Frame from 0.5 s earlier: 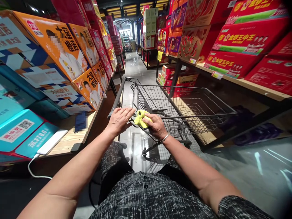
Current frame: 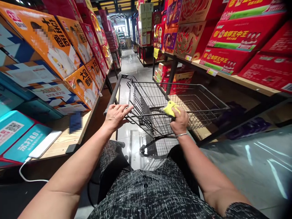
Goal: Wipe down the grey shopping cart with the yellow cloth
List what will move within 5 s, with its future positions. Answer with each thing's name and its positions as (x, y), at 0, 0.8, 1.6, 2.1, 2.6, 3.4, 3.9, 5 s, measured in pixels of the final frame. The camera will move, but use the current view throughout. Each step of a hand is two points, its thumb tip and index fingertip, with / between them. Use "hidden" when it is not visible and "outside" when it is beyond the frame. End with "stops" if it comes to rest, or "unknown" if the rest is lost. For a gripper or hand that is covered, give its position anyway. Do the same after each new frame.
grey wire shopping cart: (167, 109) (163, 108) (162, 108) (156, 106) (148, 104) (146, 103) (145, 103) (141, 102)
yellow cloth: (170, 109) (153, 135) (158, 132) (147, 108) (151, 126) (158, 125) (152, 109) (162, 130)
left hand: (128, 119)/(133, 106) (123, 118)/(127, 106) (134, 120)/(138, 113) (125, 114)/(127, 109) (118, 112)/(119, 106) (133, 115)/(135, 106) (131, 114)/(132, 107) (143, 117)/(144, 110)
right hand: (173, 118)/(170, 109) (153, 138)/(150, 136) (159, 133)/(159, 134) (152, 113)/(146, 111) (149, 127)/(151, 128) (158, 125)/(157, 127) (160, 114)/(153, 109) (162, 131)/(160, 131)

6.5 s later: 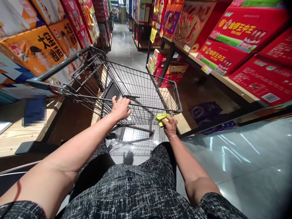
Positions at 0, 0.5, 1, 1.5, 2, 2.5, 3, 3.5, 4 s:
grey wire shopping cart: (129, 94) (130, 90) (127, 90) (126, 87) (125, 87) (127, 87) (127, 89) (122, 89) (118, 93)
yellow cloth: (162, 119) (179, 114) (158, 102) (171, 102) (164, 104) (151, 117) (145, 126) (138, 122) (161, 104)
left hand: (130, 109)/(132, 104) (142, 112)/(144, 104) (145, 110)/(147, 103) (139, 106)/(142, 99) (134, 106)/(138, 96) (140, 110)/(146, 101) (133, 111)/(138, 103) (130, 123)/(138, 114) (129, 124)/(130, 118)
right hand: (166, 124)/(161, 121) (179, 118)/(178, 112) (167, 107)/(162, 99) (175, 108)/(172, 102) (169, 110)/(166, 102) (156, 121)/(151, 117) (150, 128)/(144, 125) (142, 125)/(135, 124) (164, 114)/(162, 105)

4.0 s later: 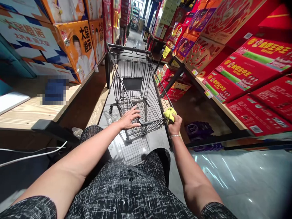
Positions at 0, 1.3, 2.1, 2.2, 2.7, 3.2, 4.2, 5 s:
yellow cloth: (170, 114) (132, 126) (129, 134) (130, 128) (139, 117) (130, 131) (154, 92) (136, 131)
left hand: (139, 125)/(141, 119) (127, 117)/(125, 115) (127, 119)/(130, 113) (126, 117)/(128, 113) (128, 119)/(132, 110) (126, 117)/(131, 112) (136, 122)/(135, 116) (142, 117)/(142, 117)
right hand: (170, 123)/(170, 115) (135, 129)/(132, 127) (134, 134)/(130, 135) (134, 131)/(130, 130) (140, 123)/(136, 122) (133, 134)/(130, 134) (159, 97)/(154, 92) (138, 133)/(135, 129)

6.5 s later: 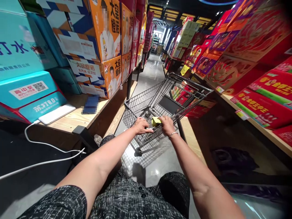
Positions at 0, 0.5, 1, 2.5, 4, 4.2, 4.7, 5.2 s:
grey wire shopping cart: (161, 109) (166, 111) (166, 114) (166, 114) (164, 112) (163, 113) stops
yellow cloth: (156, 121) (151, 116) (176, 114) (150, 139) (199, 128) (171, 132) (169, 137) (188, 136)
left hand: (153, 132)/(147, 130) (137, 120)/(135, 120) (135, 116)/(139, 116) (148, 117)/(149, 118) (162, 110)/(158, 112) (173, 117)/(171, 115) (169, 117)/(168, 118) (169, 119)/(169, 121)
right hand: (163, 125)/(158, 119) (159, 122)/(152, 116) (176, 125)/(176, 114) (151, 142)/(149, 141) (197, 135)/(192, 130) (173, 138)/(169, 135) (173, 143)/(168, 138) (188, 143)/(182, 136)

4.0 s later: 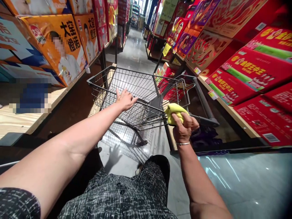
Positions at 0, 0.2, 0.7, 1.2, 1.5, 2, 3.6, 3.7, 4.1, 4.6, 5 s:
grey wire shopping cart: (141, 99) (140, 100) (139, 98) (137, 101) (136, 100) (131, 99) (117, 100) (117, 100) (118, 99) (119, 97) (123, 96)
yellow cloth: (176, 113) (151, 119) (148, 125) (165, 123) (157, 126) (171, 132) hidden (173, 95) (146, 106) (96, 125) (178, 104)
left hand: (139, 97)/(135, 100) (150, 104)/(149, 102) (146, 105)/(146, 105) (146, 106)/(146, 109) (151, 113)/(153, 116) (141, 113)/(138, 118) (108, 112)/(102, 91) (108, 112)/(104, 91) (108, 111)/(105, 91) (104, 110)/(101, 90) (94, 104)/(80, 82)
right hand: (174, 120)/(169, 116) (153, 126)/(149, 123) (153, 130)/(147, 126) (165, 131)/(159, 124) (161, 132)/(153, 127) (185, 140)/(172, 129) unknown

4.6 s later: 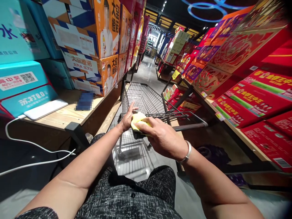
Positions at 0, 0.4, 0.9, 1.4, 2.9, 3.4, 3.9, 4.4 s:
grey wire shopping cart: (146, 107) (148, 107) (150, 107) (148, 107) (154, 108) (159, 111) (165, 113) (163, 116)
yellow cloth: (139, 122) (189, 118) (142, 123) (182, 119) (165, 119) (166, 118) (163, 120) (172, 120)
left hand: (135, 115)/(134, 101) (127, 110)/(121, 94) (122, 108)/(133, 103) (124, 104)/(124, 103) (156, 115)/(157, 111) (154, 118)/(150, 118) (152, 117)/(149, 113) (147, 114)/(143, 111)
right hand: (151, 132)/(136, 125) (194, 129)/(187, 120) (142, 137)/(135, 127) (186, 133)/(180, 122) (170, 130)/(163, 121) (171, 130)/(168, 122) (167, 129)/(162, 119) (176, 129)/(172, 120)

